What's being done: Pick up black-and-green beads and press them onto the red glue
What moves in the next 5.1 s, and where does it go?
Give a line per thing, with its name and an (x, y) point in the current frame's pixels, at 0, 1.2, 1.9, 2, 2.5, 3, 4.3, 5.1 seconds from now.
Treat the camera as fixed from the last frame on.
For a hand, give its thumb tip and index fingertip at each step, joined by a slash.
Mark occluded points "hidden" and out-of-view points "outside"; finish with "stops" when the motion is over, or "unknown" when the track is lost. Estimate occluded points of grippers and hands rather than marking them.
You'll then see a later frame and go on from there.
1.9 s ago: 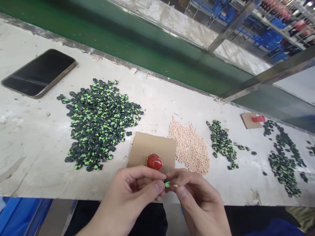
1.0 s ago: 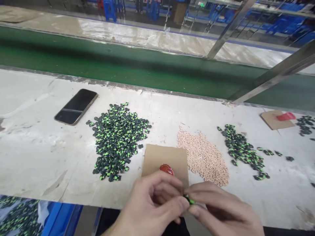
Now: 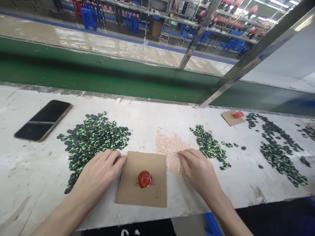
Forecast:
black-and-green bead: hidden hidden (129, 187) (130, 184) (132, 190) (152, 200) hidden hidden
tiny peach plastic piece: hidden (169, 196) (155, 186) (154, 185) (158, 187) (161, 200) hidden hidden
left hand: (106, 160)/(121, 160) (159, 193)/(169, 206) (128, 189)/(134, 187) (128, 187)/(135, 185) (131, 189)/(137, 187) (152, 194)/(151, 195) (157, 179)/(159, 176) (125, 132)/(131, 134)
right hand: (183, 155)/(175, 156) (166, 196)/(166, 199) (159, 184)/(155, 190) (158, 184)/(153, 190) (161, 186)/(157, 191) (161, 200)/(159, 203) unknown

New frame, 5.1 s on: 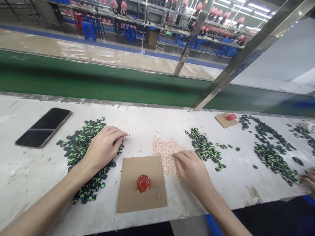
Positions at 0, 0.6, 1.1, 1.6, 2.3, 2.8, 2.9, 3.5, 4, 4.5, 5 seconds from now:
black-and-green bead: hidden hidden hidden hidden (129, 188) (150, 199) (150, 200) (151, 204) (171, 177) hidden hidden
tiny peach plastic piece: hidden (180, 175) (164, 189) (156, 194) (152, 188) (158, 197) (157, 198) (154, 205) hidden hidden hidden
left hand: (123, 136)/(128, 139) (160, 183)/(171, 185) (154, 189)/(163, 195) (134, 200)/(141, 198) (126, 192)/(132, 186) (148, 198)/(152, 197) (148, 199)/(152, 198) (149, 202)/(154, 205) (134, 170)/(140, 164) (116, 155)/(122, 158) (117, 150)/(121, 152)
right hand: (176, 157)/(170, 160) (180, 174)/(175, 174) (165, 192)/(166, 186) (157, 194)/(155, 199) (156, 189)/(151, 193) (159, 197)/(157, 198) (159, 197)/(157, 199) (153, 202)/(152, 209) (174, 180)/(171, 179) (184, 158)/(182, 155) (176, 156)/(171, 159)

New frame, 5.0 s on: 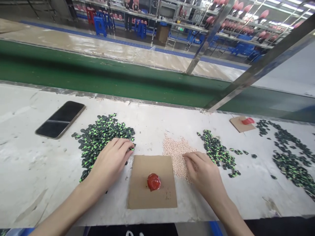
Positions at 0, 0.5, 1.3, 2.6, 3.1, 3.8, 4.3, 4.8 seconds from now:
black-and-green bead: hidden hidden hidden (142, 184) (140, 183) (168, 201) (168, 205) (188, 181)
tiny peach plastic piece: hidden hidden hidden (164, 187) (164, 188) (174, 200) hidden hidden
left hand: (130, 147)/(133, 148) (131, 158)/(138, 157) (180, 198)/(192, 204) (140, 184)/(148, 181) (139, 187)/(144, 182) (166, 198)/(175, 198) (166, 203)/(170, 203) (139, 175)/(145, 167)
right hand: (188, 157)/(182, 159) (187, 157)/(181, 159) (188, 197)/(185, 192) (167, 187)/(162, 190) (168, 189)/(164, 192) (175, 198)/(175, 203) (170, 202)/(169, 210) (191, 186)/(188, 184)

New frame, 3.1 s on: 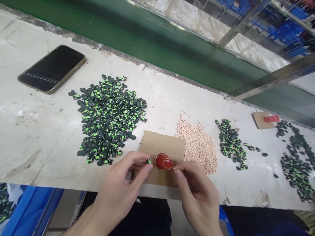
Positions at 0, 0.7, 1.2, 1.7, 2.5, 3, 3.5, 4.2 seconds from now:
black-and-green bead: (149, 161) (186, 187) (186, 191) (203, 167) hidden hidden hidden hidden
tiny peach plastic piece: (174, 169) (193, 187) hidden hidden hidden hidden hidden hidden
black-and-green bead: hidden hidden hidden hidden hidden hidden (151, 148) (197, 172)
left hand: (147, 164)/(153, 161) (183, 183)/(198, 186) (183, 188)/(191, 191) (151, 153)/(157, 145) (120, 121)/(121, 120) (142, 136)/(140, 140) (157, 149)/(158, 147) (198, 173)/(210, 176)
right hand: (178, 171)/(174, 174) (193, 185)/(194, 190) (186, 187)/(187, 197) (207, 173)/(204, 170) (202, 144)/(190, 141) (203, 146)/(197, 141) (210, 148)/(202, 146) (225, 165)/(226, 161)

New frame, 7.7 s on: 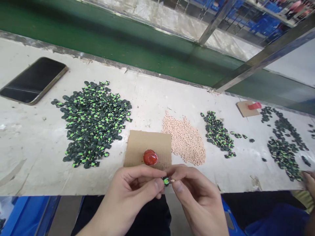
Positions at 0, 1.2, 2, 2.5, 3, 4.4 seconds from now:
black-and-green bead: hidden hidden (103, 140) (123, 164) hidden hidden
tiny peach plastic piece: hidden hidden hidden hidden (193, 174) (165, 181)
left hand: (165, 184)/(171, 179) (103, 117)/(101, 113) (92, 137)/(89, 144) (126, 165)/(125, 164) (168, 182)/(188, 186) (140, 182)/(149, 182)
right hand: (171, 180)/(172, 183) (224, 146)/(211, 145) (182, 132)/(172, 135) (194, 139)/(185, 138) (191, 175)/(188, 166) (167, 175)/(164, 180)

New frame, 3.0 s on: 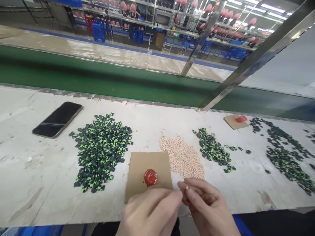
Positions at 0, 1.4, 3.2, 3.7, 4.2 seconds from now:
black-and-green bead: hidden hidden (158, 200) (151, 200) hidden
tiny peach plastic piece: (187, 188) (165, 199) (163, 200) hidden hidden
left hand: (166, 198)/(181, 198) (143, 202)/(150, 199) (158, 198)/(158, 198) (161, 204)/(151, 201) (106, 158)/(112, 159)
right hand: (185, 189)/(183, 181) (166, 193)/(164, 197) (162, 199)/(159, 205) unknown

